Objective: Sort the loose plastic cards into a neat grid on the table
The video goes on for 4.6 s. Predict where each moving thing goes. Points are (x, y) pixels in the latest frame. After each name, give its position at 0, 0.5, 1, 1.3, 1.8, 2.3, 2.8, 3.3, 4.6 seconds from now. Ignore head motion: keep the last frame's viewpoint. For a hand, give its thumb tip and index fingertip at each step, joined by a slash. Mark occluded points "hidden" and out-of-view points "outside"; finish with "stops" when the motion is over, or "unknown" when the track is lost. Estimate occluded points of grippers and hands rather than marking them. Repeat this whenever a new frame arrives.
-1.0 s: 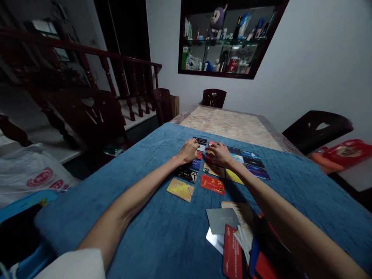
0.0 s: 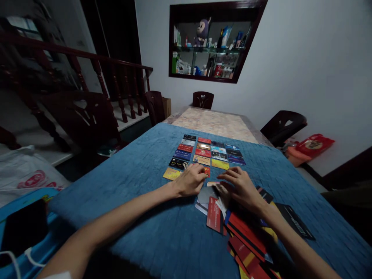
dark card with circle emblem: (206, 196) (206, 196) (206, 196) (206, 196) (204, 192) (202, 192) (202, 192) (202, 187) (202, 186)
left hand: (204, 180)/(206, 181) (204, 204)/(206, 194) (204, 204)/(203, 194) (205, 203)/(202, 193) (202, 202)/(198, 191) (199, 200)/(196, 191) (195, 195)/(196, 191) (193, 187)/(197, 188) (191, 184)/(201, 178)
right hand: (220, 182)/(215, 179) (217, 199)/(211, 195) (214, 200)/(210, 195) (211, 201)/(207, 195) (209, 201)/(205, 193) (208, 201)/(203, 192) (209, 196)/(204, 192) (213, 188)/(208, 188) (217, 186)/(209, 181)

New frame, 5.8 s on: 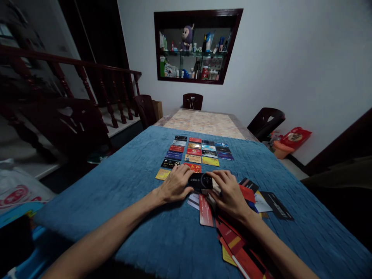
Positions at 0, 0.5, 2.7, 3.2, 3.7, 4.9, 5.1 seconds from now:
dark card with circle emblem: (200, 181) (204, 180) (231, 161) stops
left hand: (192, 189)/(194, 174) (196, 187)/(199, 173) (225, 165)/(224, 164) (225, 165)/(224, 165) (231, 178)/(233, 174) (233, 198)/(235, 194) (233, 198)/(233, 196)

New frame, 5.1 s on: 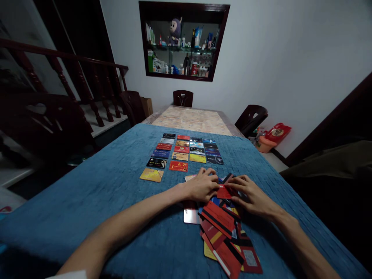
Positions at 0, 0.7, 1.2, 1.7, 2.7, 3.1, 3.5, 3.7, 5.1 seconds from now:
red card with gold emblem: (225, 192) (226, 193) (228, 193) (229, 186) (230, 178) (229, 181) (227, 185) (224, 184) (220, 179)
left hand: (217, 194)/(217, 192) (220, 202)/(215, 195) (222, 198)/(217, 196) (218, 184)/(220, 186) (216, 183)/(221, 183) (225, 181)/(227, 177) (222, 182)/(224, 184) (216, 181)/(220, 183) (209, 175)/(213, 175)
right hand: (229, 197)/(222, 188) (229, 199)/(223, 190) (229, 200)/(223, 192) (236, 192)/(228, 191) (241, 178)/(239, 176) (239, 180)/(234, 179) (234, 183)/(230, 182) (234, 184)/(230, 184) (228, 184)/(226, 173)

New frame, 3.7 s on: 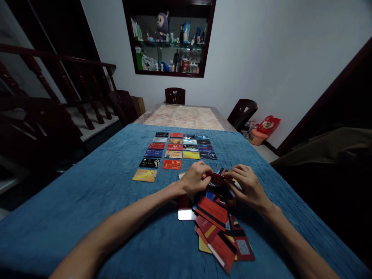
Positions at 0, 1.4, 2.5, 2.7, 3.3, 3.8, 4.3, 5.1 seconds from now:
red card with gold emblem: (218, 179) (213, 174) (203, 171) (200, 169) (184, 157) (175, 148) stops
left hand: (209, 177)/(212, 179) (202, 171)/(206, 171) (197, 178)/(203, 165) (194, 176)/(199, 164) (178, 166)/(184, 155) (169, 152)/(172, 149) (168, 150)/(170, 149) (168, 150)/(169, 151)
right hand: (226, 178)/(222, 178) (221, 179)/(218, 168) (214, 177)/(210, 166) (211, 175)/(206, 164) (195, 165)/(190, 155) (185, 153)/(182, 150) (183, 151)/(181, 149) (182, 151)/(181, 151)

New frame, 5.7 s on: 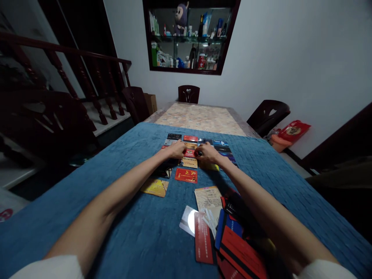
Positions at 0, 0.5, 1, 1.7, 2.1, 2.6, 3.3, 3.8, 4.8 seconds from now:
black card with white text: (239, 213) (239, 213) (239, 213) (239, 213) (241, 213) (242, 214) (242, 204) (242, 202) (244, 197)
left hand: (181, 155)/(182, 157) (182, 154)/(187, 154) (201, 174)/(205, 172) (232, 213)/(238, 210) (230, 215)/(230, 211) (227, 213)/(226, 214) (225, 197)/(227, 205) (224, 196)/(225, 203) (233, 197)/(240, 195)
right hand: (196, 157)/(196, 155) (201, 155)/(198, 152) (223, 167)/(220, 170) (246, 205)/(243, 203) (244, 219)/(237, 210) (245, 224)/(237, 213) (252, 214)/(245, 213) (254, 210)/(247, 210) (255, 201)/(249, 198)

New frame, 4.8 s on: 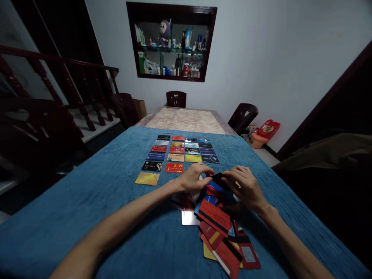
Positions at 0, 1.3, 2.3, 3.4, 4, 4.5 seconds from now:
black card with white text: (219, 178) (212, 177) (211, 173) (212, 173) (211, 174) (204, 171)
left hand: (210, 178)/(215, 176) (201, 176)/(207, 174) (199, 171)/(206, 167) (200, 177)/(208, 166) (200, 177)/(206, 168) (192, 175)/(199, 164)
right hand: (223, 177)/(221, 177) (221, 181)/(217, 175) (222, 178)/(217, 168) (220, 181)/(217, 167) (219, 182)/(216, 167) (212, 178)/(209, 165)

